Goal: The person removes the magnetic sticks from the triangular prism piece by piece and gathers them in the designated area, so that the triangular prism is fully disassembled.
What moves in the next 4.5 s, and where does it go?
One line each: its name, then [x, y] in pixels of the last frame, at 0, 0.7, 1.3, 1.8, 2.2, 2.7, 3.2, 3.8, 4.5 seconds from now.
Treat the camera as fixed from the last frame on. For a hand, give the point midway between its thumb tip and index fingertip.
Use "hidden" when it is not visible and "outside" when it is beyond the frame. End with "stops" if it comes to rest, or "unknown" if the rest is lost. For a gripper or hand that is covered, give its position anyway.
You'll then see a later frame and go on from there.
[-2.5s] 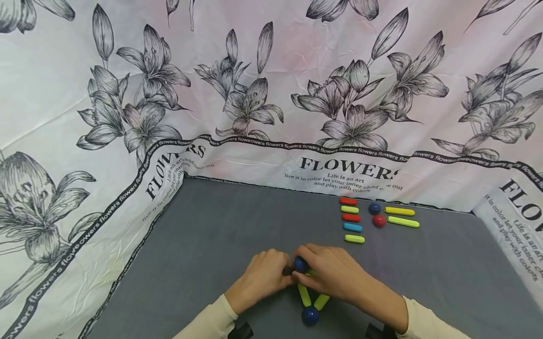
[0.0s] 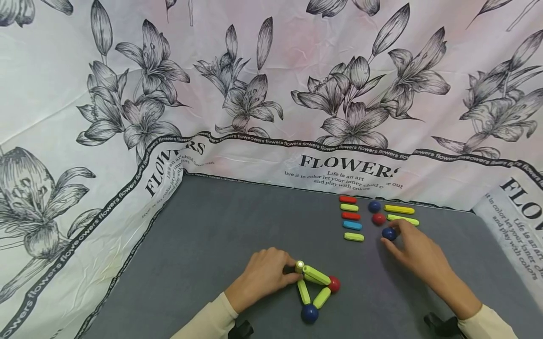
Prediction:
long lime-green magnetic stick: [316, 275] [316, 275] [316, 275] [316, 275] [316, 275] [317, 274] [316, 273] [320, 268] [327, 268]
right hand: [389, 233] [381, 232] [385, 231] [344, 259] [326, 282] [322, 279] [324, 280] [327, 279] [331, 280]

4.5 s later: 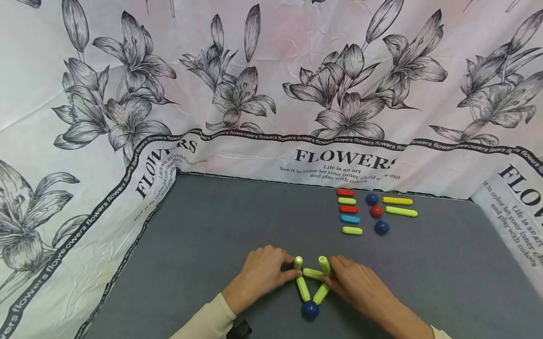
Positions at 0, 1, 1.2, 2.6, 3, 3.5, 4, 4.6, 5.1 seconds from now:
long lime-green magnetic stick: [325, 265] [341, 261] [351, 254] [406, 222] [400, 222] [400, 223] [400, 224] [403, 225] [405, 227]
right hand: [329, 276] [340, 267] [351, 262] [413, 225] [406, 224] [406, 225] [407, 225] [381, 231] [333, 255]

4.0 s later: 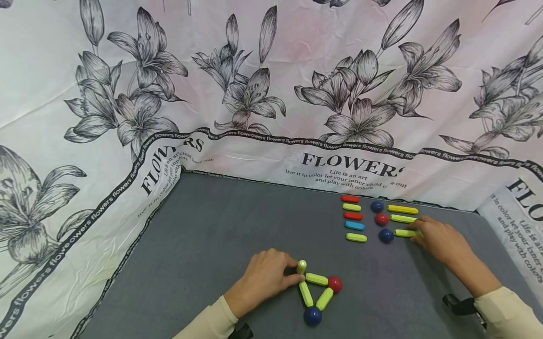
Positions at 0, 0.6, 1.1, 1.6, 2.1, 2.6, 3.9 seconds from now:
short lime-green magnetic stick: [301, 266] [301, 266] [301, 266] [304, 263] [312, 268] [311, 268] [356, 254]
blue magnetic ball: hidden hidden [297, 276] [301, 272] [305, 275] stops
short lime-green magnetic stick: [316, 279] [316, 279] [316, 278] [312, 287] [310, 294] stops
short lime-green magnetic stick: [305, 294] [305, 294] [307, 297] [296, 282] stops
short lime-green magnetic stick: [324, 299] [324, 299] [324, 299] [305, 306] [295, 305] stops
blue magnetic ball: [312, 316] [312, 316] [313, 316] [286, 307] hidden hidden hidden
red magnetic ball: [335, 283] [335, 283] [335, 283] [324, 307] [312, 317] stops
right hand: [412, 234] [387, 238] [338, 261] [319, 265] [313, 275] [310, 273] [356, 257]

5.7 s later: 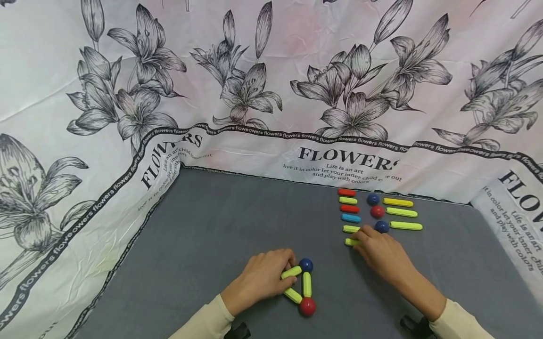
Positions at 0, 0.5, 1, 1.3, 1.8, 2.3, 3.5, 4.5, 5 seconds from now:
blue magnetic ball: [306, 266] [306, 266] [308, 267] [311, 270] [313, 274] [313, 275] hidden [390, 246] [388, 244]
right hand: [356, 243] [356, 243] [349, 246] [327, 264] [314, 276] [313, 276] [320, 276] [388, 246] [388, 244]

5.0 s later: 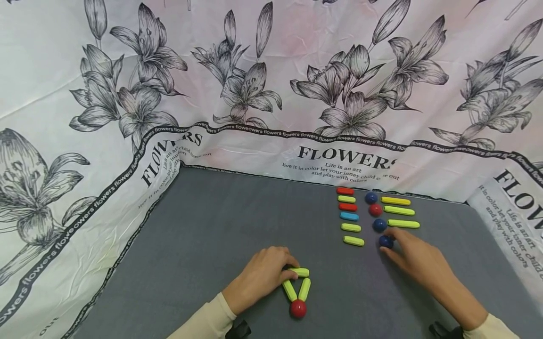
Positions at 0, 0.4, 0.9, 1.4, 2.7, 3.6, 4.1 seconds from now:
short lime-green magnetic stick: [305, 289] [305, 289] [305, 289] [305, 289] [317, 299] [331, 289] [336, 289]
short lime-green magnetic stick: [300, 272] [299, 273] [300, 272] [299, 271] [295, 270] [290, 267] [291, 267]
red magnetic ball: [298, 309] [298, 309] [298, 309] [298, 309] [306, 306] [316, 292] [318, 291]
right hand: [386, 242] [384, 241] [385, 242] [369, 247] [314, 302] [326, 292] [330, 291]

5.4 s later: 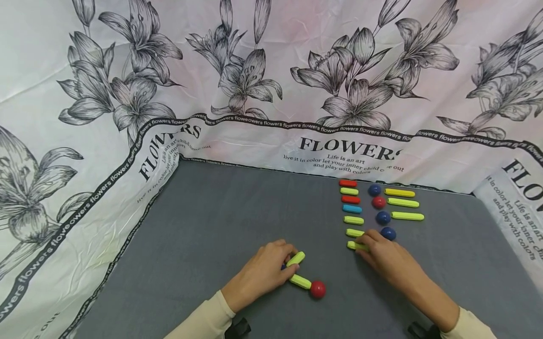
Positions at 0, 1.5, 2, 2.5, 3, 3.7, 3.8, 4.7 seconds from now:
short lime-green magnetic stick: [295, 260] [306, 268] [305, 265] [306, 267] [317, 265] [357, 259] stops
short lime-green magnetic stick: [300, 282] [294, 284] [294, 279] [285, 274] [283, 268] [279, 272] [280, 273] [284, 273]
blue magnetic ball: [284, 266] [290, 263] [290, 260] [290, 261] [290, 260] [293, 266] [294, 267] [300, 270]
red magnetic ball: [317, 289] [297, 303] [298, 301] [279, 301] hidden hidden hidden hidden
left hand: [303, 261] [304, 258] [302, 261] [298, 262] [298, 258] [286, 274] [287, 274] [293, 275]
right hand: [359, 247] [312, 268] [304, 266] [303, 267] [315, 268] [359, 262] stops

